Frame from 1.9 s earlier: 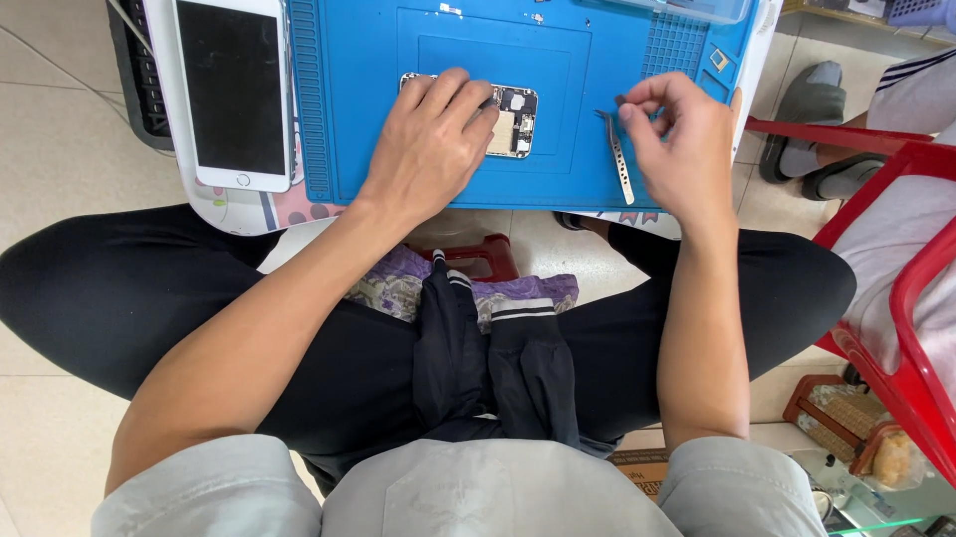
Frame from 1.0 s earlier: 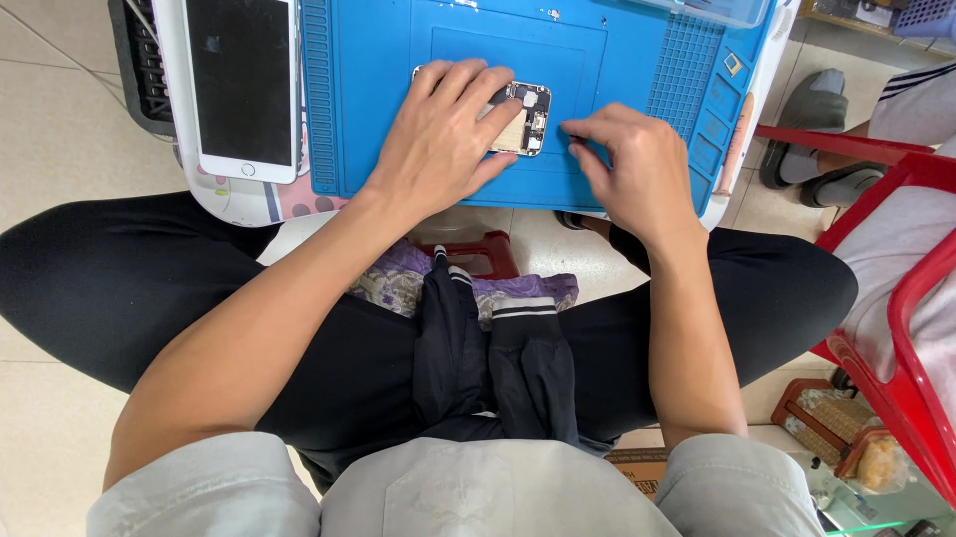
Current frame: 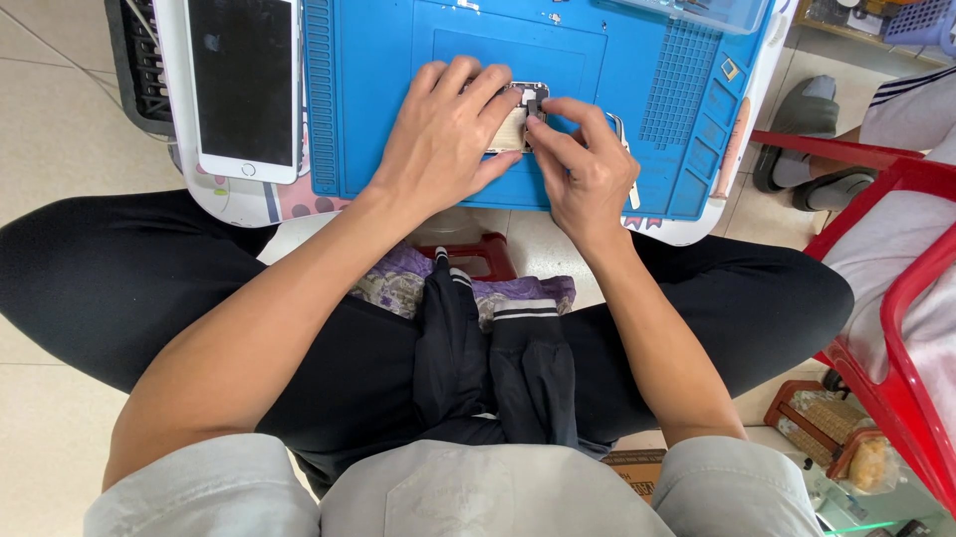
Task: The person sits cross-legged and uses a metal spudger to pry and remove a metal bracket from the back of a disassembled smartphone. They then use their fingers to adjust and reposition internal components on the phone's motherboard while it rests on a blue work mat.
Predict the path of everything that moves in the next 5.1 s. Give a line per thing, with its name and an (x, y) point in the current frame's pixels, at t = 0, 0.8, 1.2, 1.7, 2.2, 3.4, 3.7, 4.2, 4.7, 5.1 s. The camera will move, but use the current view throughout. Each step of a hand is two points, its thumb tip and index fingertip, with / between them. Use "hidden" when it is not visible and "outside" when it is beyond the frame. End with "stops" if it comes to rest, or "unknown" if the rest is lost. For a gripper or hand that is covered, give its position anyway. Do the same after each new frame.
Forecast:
small flat black pry piece: (533, 109) (528, 111) (527, 107) (525, 102) (524, 109) (525, 100) (515, 99) (513, 99) (513, 103) (559, 89)
left hand: (522, 149)/(511, 91) (519, 150)/(511, 91) (520, 152)/(510, 92) (518, 150)/(509, 96) (516, 152)/(505, 101) (514, 153)/(503, 93) (516, 152)/(498, 96) (514, 151)/(496, 98) (514, 151)/(490, 100) (515, 156)/(512, 85)
right hand: (537, 122)/(530, 125) (548, 121)/(530, 127) (550, 113)/(530, 122) (550, 112)/(529, 117) (552, 116)/(528, 124) (545, 107)/(529, 112) (528, 106)/(515, 113) (523, 105)/(515, 109) (529, 109)/(515, 117) (569, 95)/(563, 97)

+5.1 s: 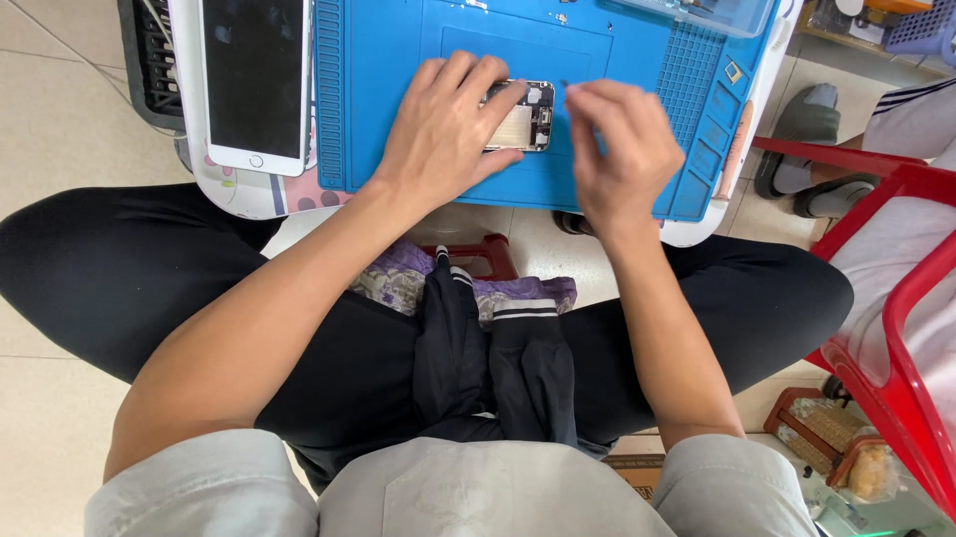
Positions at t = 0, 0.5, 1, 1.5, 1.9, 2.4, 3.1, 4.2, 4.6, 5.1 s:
small flat black pry piece: (566, 87) (582, 115) (572, 122) (505, 142) (510, 141) (497, 137) (494, 136) (470, 132) (470, 130) (451, 128)
left hand: (520, 154)/(519, 83) (498, 159)/(514, 69) (458, 139)/(469, 62) (452, 126)/(471, 62) (458, 129)/(468, 66) (457, 130)/(469, 63) (424, 126)/(465, 62) (421, 131)/(453, 53) (422, 130)/(452, 57) (420, 128)/(459, 53)
right hand: (575, 92)/(569, 94) (593, 127)/(584, 128) (588, 125)/(581, 125) (517, 148)/(512, 148) (524, 145)/(517, 146) (512, 137)/(502, 135) (512, 137)/(503, 138) (488, 132)/(478, 131) (491, 133)/(477, 132) (469, 129)/(461, 135)

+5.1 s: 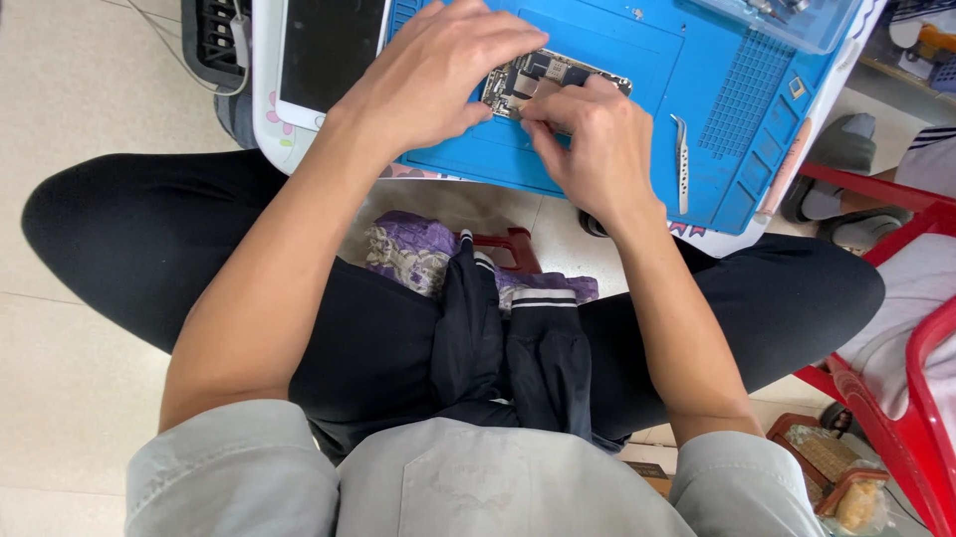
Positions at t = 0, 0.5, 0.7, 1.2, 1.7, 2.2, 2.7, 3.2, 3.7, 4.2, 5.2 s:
opened smartphone chassis: (554, 90) (552, 86) (551, 84) (550, 85) (554, 86) (554, 96) (613, 56) (563, 73) (563, 84) stops
small flat black pry piece: (518, 113) (507, 113) (500, 112) (500, 108) (493, 113) (547, 107) (603, 101) (661, 95) (611, 116) (610, 122) (606, 126)
left hand: (485, 110)/(539, 38) (481, 110)/(523, 34) (468, 94)/(523, 37) (465, 94)/(516, 36) (467, 92)/(517, 41) (476, 103)/(528, 35) (585, 41)/outside (566, 33)/(584, 27) (574, 113)/(590, 45) (545, 126)/(583, 47) (541, 126)/(591, 45)
right hand: (536, 116)/(527, 121) (526, 115)/(516, 119) (518, 112)/(510, 115) (517, 105)/(507, 110) (505, 111)/(498, 113) (611, 88)/(606, 93) (653, 89)/(637, 88) (676, 97)/(667, 101) (620, 120)/(611, 127) stops

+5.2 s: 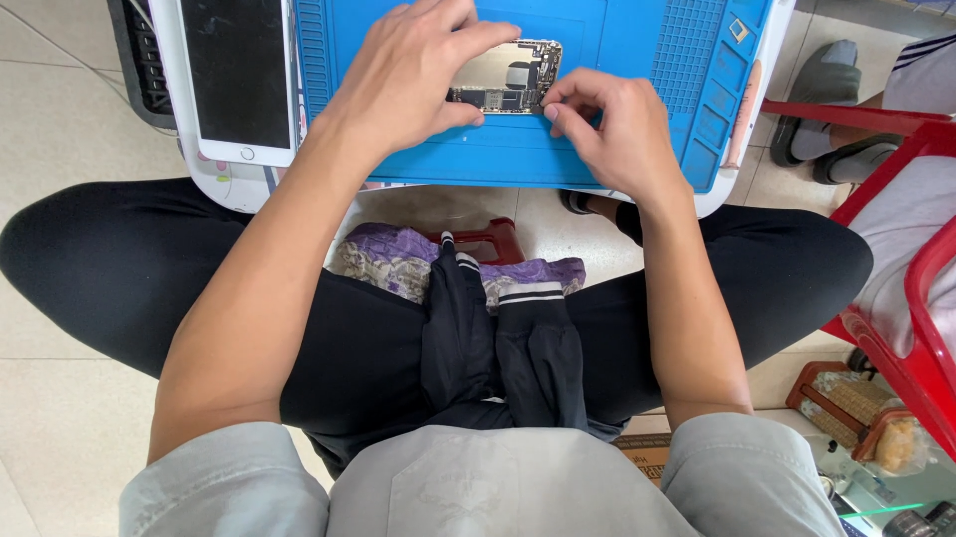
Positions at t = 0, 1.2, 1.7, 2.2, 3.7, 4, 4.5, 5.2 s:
small flat black pry piece: (541, 107) (537, 107) (538, 104) (537, 104) (497, 105) (471, 105) (434, 104) (436, 102)
left hand: (478, 119)/(506, 29) (477, 118)/(508, 26) (493, 113)/(524, 16) (490, 112)/(527, 17) (415, 110)/(443, 20) (416, 110)/(440, 18) stops
right hand: (552, 104)/(548, 116) (555, 107)/(548, 107) (553, 106)/(546, 103) (551, 108)/(544, 108) (515, 102)/(508, 102) (491, 104)/(484, 106) (458, 101)/(449, 105) (458, 100)/(448, 101)

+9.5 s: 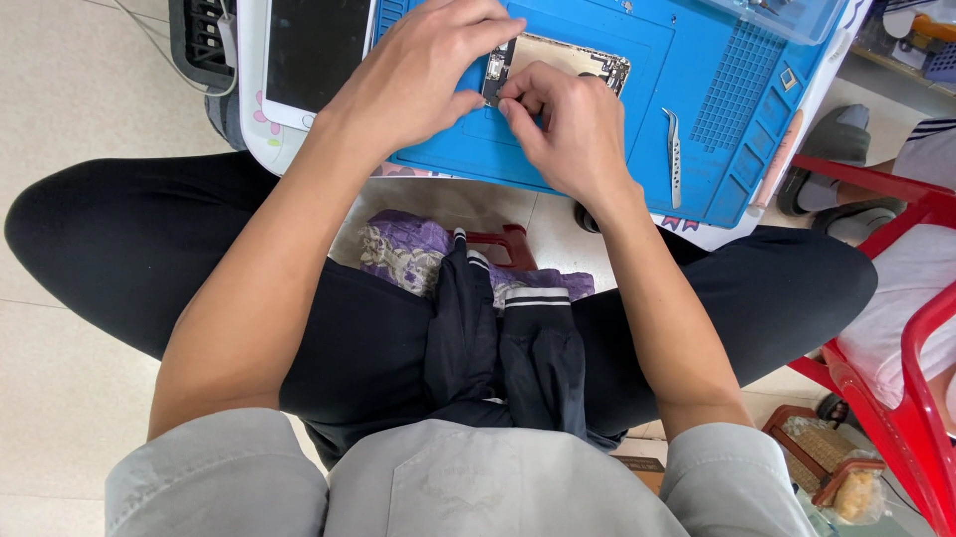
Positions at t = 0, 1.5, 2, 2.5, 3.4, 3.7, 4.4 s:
opened smartphone chassis: (556, 72) (549, 82) (565, 86) (599, 92) (598, 92) (598, 91) (581, 91)
small flat black pry piece: (496, 100) (564, 79) (611, 113) (612, 135) (641, 126) (668, 110) (663, 98)
left hand: (479, 101)/(517, 23) (477, 103)/(517, 23) (482, 97)/(526, 41) (603, 150)/(628, 121) (592, 117)/(584, 123) (580, 88)/(543, 107) (521, 58)/(517, 99)
right hand: (514, 104)/(509, 109) (577, 81)/(579, 90) (623, 119)/(620, 117) (624, 148)/(620, 143) (657, 138)/(651, 135) (681, 126)/(676, 123) (673, 116)/(668, 103)

